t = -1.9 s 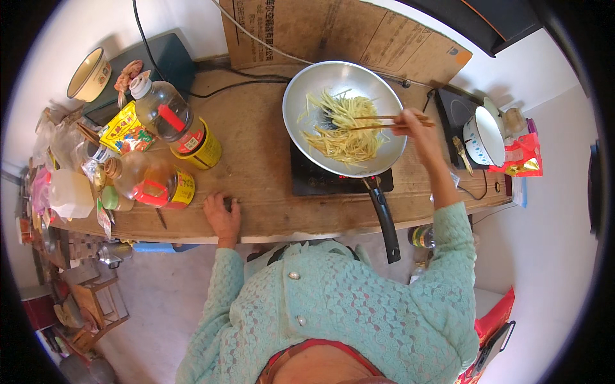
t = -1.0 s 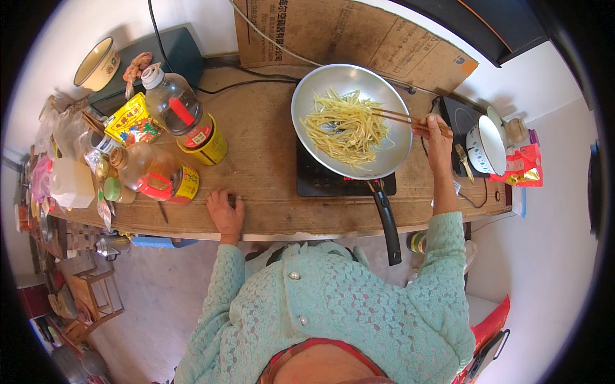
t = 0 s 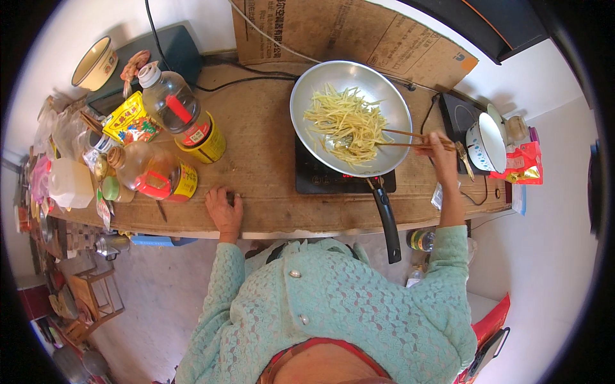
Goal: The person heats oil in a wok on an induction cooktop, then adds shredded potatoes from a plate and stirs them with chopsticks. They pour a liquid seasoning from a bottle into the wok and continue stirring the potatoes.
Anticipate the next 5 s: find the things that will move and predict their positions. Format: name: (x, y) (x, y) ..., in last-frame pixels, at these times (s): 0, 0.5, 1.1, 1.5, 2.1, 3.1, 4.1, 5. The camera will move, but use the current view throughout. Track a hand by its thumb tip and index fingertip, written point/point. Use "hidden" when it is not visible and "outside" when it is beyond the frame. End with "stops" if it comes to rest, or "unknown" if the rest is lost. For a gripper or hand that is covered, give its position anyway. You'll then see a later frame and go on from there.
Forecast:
pair of wooden chopsticks: (413, 140) (362, 114) (387, 118) (390, 121) (366, 132) (413, 143) (397, 129) (373, 136)
right hand: (432, 134)/(426, 142) (381, 108)/(373, 115) (406, 109)/(397, 118) (420, 113)/(410, 121) (386, 124)/(377, 132) (431, 136)/(424, 145) (416, 122)/(407, 131) (387, 127)/(381, 135)

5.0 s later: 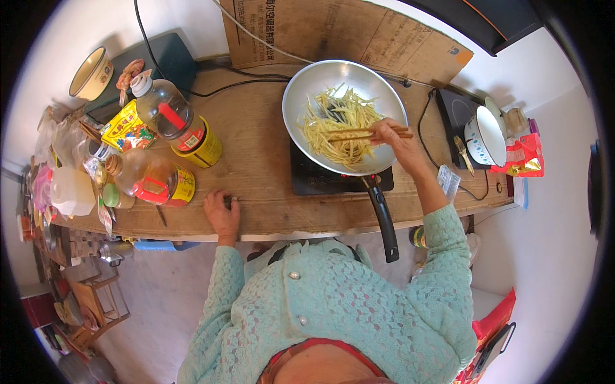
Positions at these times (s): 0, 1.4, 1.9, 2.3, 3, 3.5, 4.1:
pair of wooden chopsticks: (368, 134) (378, 114) (389, 125) (382, 126) (384, 117) (381, 143) (349, 148)
right hand: (382, 125)/(376, 133) (392, 104)/(385, 114) (414, 114)/(404, 123) (397, 119)/(386, 126) (402, 106)/(391, 117) (401, 127)/(395, 137) (375, 156)/(375, 157)

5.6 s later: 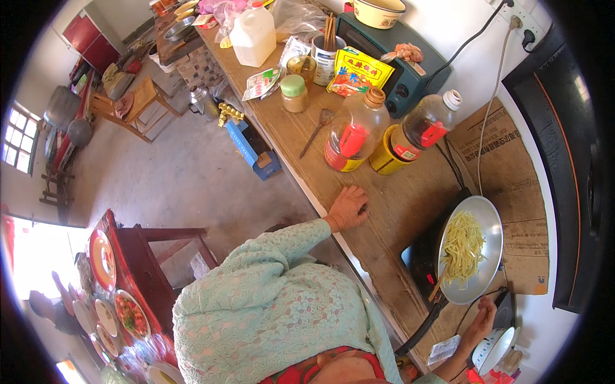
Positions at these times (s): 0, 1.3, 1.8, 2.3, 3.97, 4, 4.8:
left hand: (364, 213)/(364, 205) (336, 216)/(341, 206) (295, 188)/(298, 179) (264, 125)/(260, 114) (274, 80)/(270, 71) (274, 84)/(269, 75) (255, 96)/(254, 91)
right hand: (483, 308)/(482, 304) (358, 222)/(365, 213) (355, 215)/(362, 206) (358, 218)/(364, 209) (357, 223)/(365, 218) stops

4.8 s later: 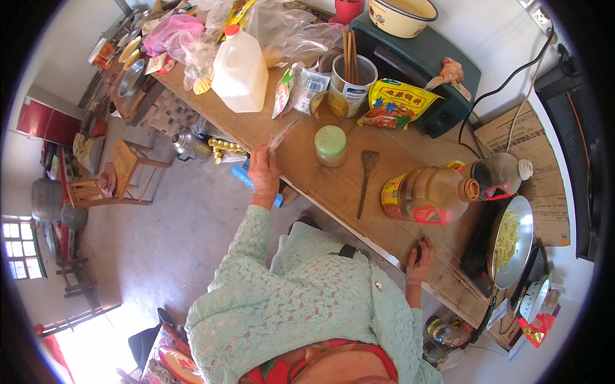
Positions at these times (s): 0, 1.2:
clear seasoning packet with red print: (283, 137) (484, 273)
left hand: (271, 152)/(268, 147) (462, 286)/(470, 275)
right hand: (416, 249)/(421, 242) (461, 286)/(478, 290)

